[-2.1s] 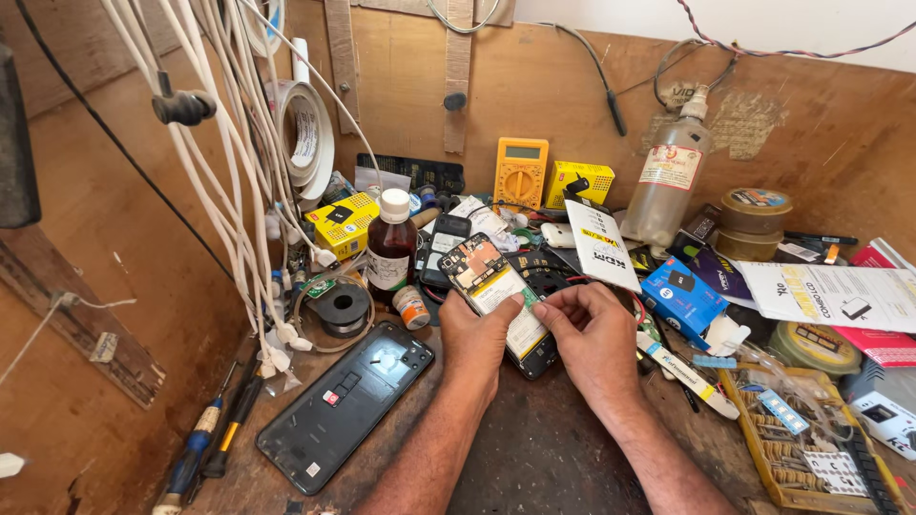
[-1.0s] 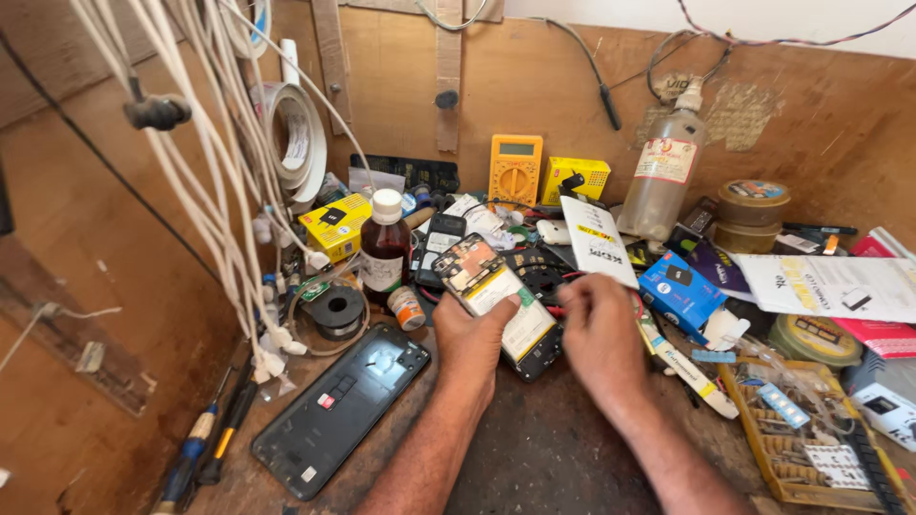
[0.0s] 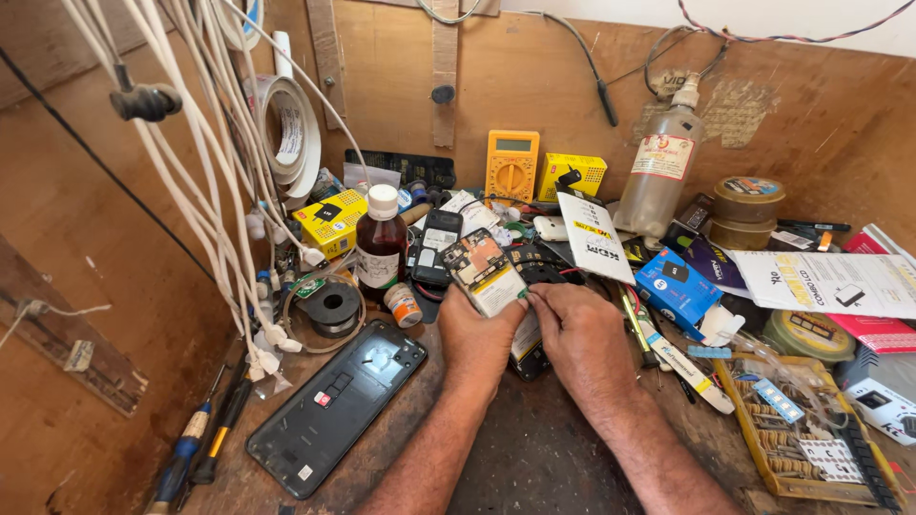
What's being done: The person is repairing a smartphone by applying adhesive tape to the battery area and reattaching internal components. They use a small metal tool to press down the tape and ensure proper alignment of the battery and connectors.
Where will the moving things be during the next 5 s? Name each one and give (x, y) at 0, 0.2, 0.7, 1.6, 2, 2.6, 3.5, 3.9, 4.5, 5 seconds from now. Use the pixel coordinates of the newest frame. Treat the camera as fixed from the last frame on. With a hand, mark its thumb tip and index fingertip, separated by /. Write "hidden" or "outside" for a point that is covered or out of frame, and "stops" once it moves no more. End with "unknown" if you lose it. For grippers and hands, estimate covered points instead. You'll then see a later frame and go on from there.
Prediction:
left hand: (524, 299)/(500, 280) (526, 299)/(501, 280) (524, 299)/(499, 279) (515, 293)/(491, 275) (515, 296)/(489, 277) (515, 297)/(489, 279) (507, 295)/(481, 278) stops
right hand: (532, 300)/(536, 291) (540, 299)/(541, 289) (538, 302)/(540, 297) (530, 305)/(542, 302) (533, 298)/(547, 304) (536, 295)/(548, 299) (532, 304)/(542, 303) (529, 301)/(542, 304) (548, 286)/(553, 290) (522, 297)/(528, 297)

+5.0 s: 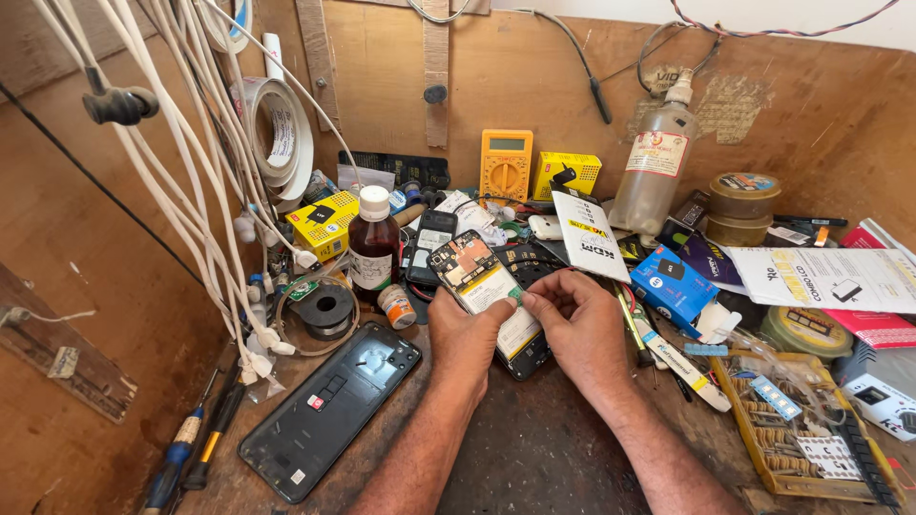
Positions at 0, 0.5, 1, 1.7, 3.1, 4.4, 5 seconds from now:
left hand: (512, 302)/(487, 278) (519, 304)/(497, 279) (528, 306)/(507, 282) (530, 309)/(505, 280) (515, 300)/(495, 276) (449, 266)/(499, 256) (443, 265)/(500, 260)
right hand: (527, 299)/(533, 299) (539, 288)/(548, 297) (533, 295)/(543, 291) (543, 283)/(548, 292) (539, 302)/(541, 298) (528, 307)/(531, 293) (526, 304)/(531, 294)

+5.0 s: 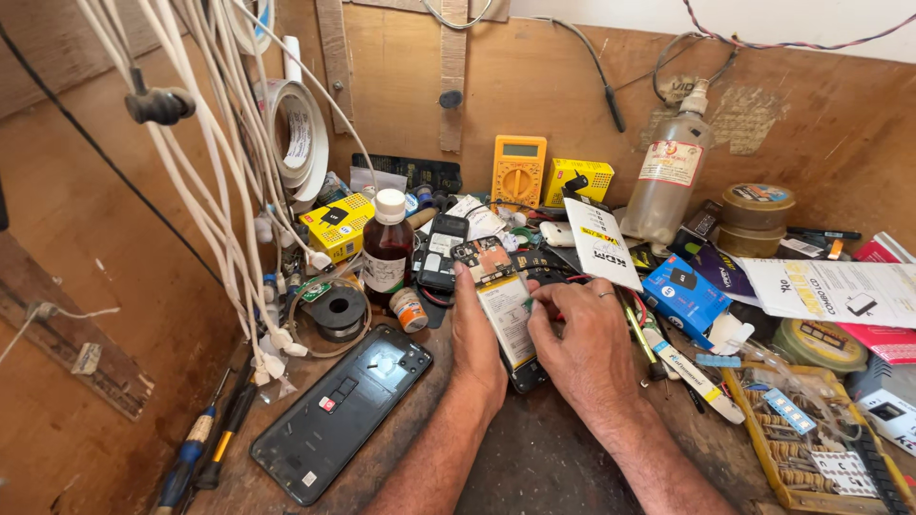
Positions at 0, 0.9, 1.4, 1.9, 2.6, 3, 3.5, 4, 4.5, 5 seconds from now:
opened smartphone with exposed battery: (505, 312) (508, 316) (515, 316) (507, 317) (509, 309) (512, 308) (513, 311) (512, 307) (521, 316) (518, 327)
left hand: (454, 269)/(511, 266) (457, 266)/(512, 269) (456, 265)/(516, 269) (472, 261)/(512, 267) (536, 300)/(507, 274) (528, 306)/(501, 275) (533, 313)/(503, 280) (517, 294)/(505, 282) (476, 265)/(515, 264) (457, 243)/(521, 249)
right hand: (536, 311)/(542, 301) (543, 306)/(547, 312) (554, 301)/(547, 308) (547, 311)/(548, 312) (556, 314)/(569, 300) (561, 307)/(559, 301) (562, 317)/(561, 307) (535, 322)/(553, 307) (548, 309)/(563, 311) (529, 316)/(549, 319)

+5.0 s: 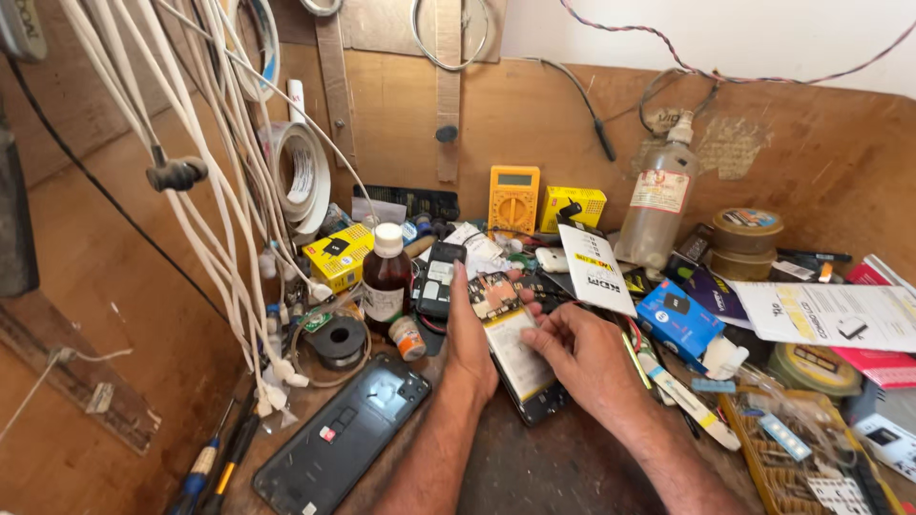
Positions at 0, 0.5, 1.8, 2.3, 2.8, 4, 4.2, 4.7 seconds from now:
opened smartphone with exposed battery: (517, 346) (529, 348) (541, 355) (541, 354) (536, 353) (537, 351) (538, 354) (545, 353)
left hand: (455, 264)/(517, 268) (456, 269)/(522, 274) (503, 277)/(533, 284) (511, 276)/(542, 285) (500, 270)/(536, 282) (489, 259)/(532, 275) (495, 260)/(536, 275) (505, 257)/(552, 272)
right hand: (527, 335)/(547, 338) (544, 339)/(560, 343) (557, 341)/(575, 365) (575, 336)/(584, 363) (567, 333)/(579, 362) (562, 355)/(571, 354) (540, 361)/(576, 360) (563, 342)/(586, 369)

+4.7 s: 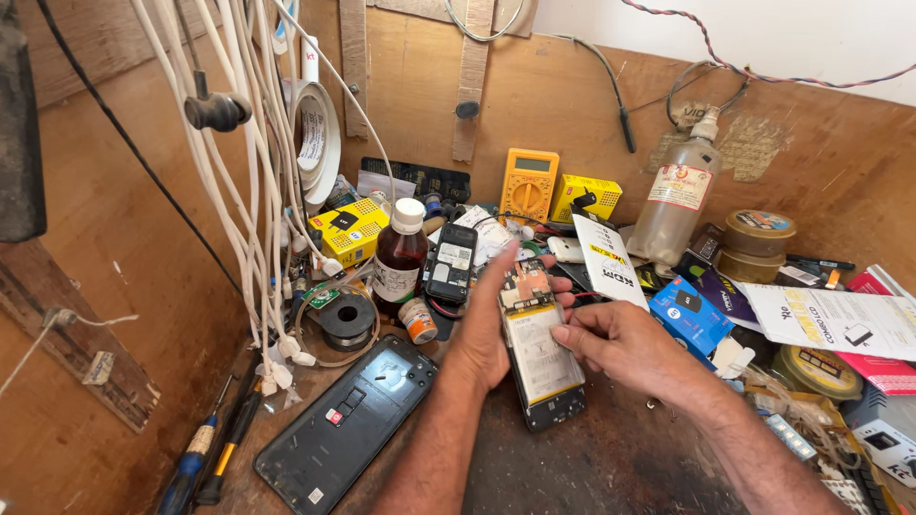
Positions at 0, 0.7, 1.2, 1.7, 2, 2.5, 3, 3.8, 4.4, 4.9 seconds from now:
opened smartphone with exposed battery: (540, 343) (537, 368) (544, 374) (545, 381) (544, 387) (547, 388) (547, 383) (534, 360) (514, 348) (549, 323)
left hand: (507, 243)/(553, 262) (526, 275)/(552, 285) (531, 287)/(546, 293) (541, 293)/(550, 296) (541, 296)/(550, 298) (541, 295)/(552, 298) (542, 296)/(554, 299) (529, 270)/(540, 280) (483, 252)/(510, 260) (525, 265)/(529, 273)
right hand: (558, 333)/(578, 361) (546, 363)/(583, 387) (556, 360)/(569, 392) (561, 367)/(575, 400) (561, 370)/(570, 402) (563, 369)/(576, 401) (564, 372)/(574, 402) (592, 327)/(599, 372) (571, 372)/(552, 360) (565, 371)/(570, 343)

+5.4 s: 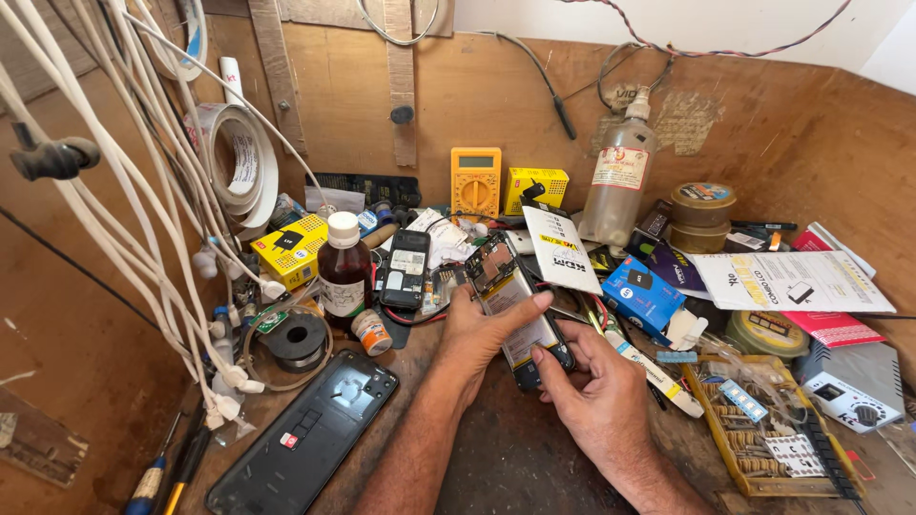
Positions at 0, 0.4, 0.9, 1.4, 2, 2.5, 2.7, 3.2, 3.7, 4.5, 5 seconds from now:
opened smartphone with exposed battery: (515, 313) (515, 313) (512, 315) (513, 317) (515, 308) (516, 308) (515, 310) (504, 309) (487, 327) (494, 317) (490, 318)
white and yellow glue tube: (657, 376) (657, 376) (657, 376) (657, 376) (657, 376) (657, 376) (657, 376) (657, 376) (646, 372) (673, 371) (589, 365)
left hand: (540, 300)/(509, 278) (532, 309)/(489, 280) (532, 312)/(490, 280) (509, 283)/(497, 273) (439, 259)/(490, 247) (445, 257)/(492, 251) (444, 259)/(494, 256) (491, 295)/(492, 275) (477, 297)/(481, 289) (478, 289)/(483, 278) (473, 289)/(479, 277)
right hand: (538, 357)/(547, 328) (542, 346)/(540, 328) (543, 345)/(537, 334) (544, 341)/(538, 331) (550, 336)/(536, 335) (547, 337)/(536, 336) (546, 336)/(534, 331) (595, 314)/(573, 312) (616, 347)/(627, 340) (627, 341)/(641, 341) (558, 342)/(558, 330)

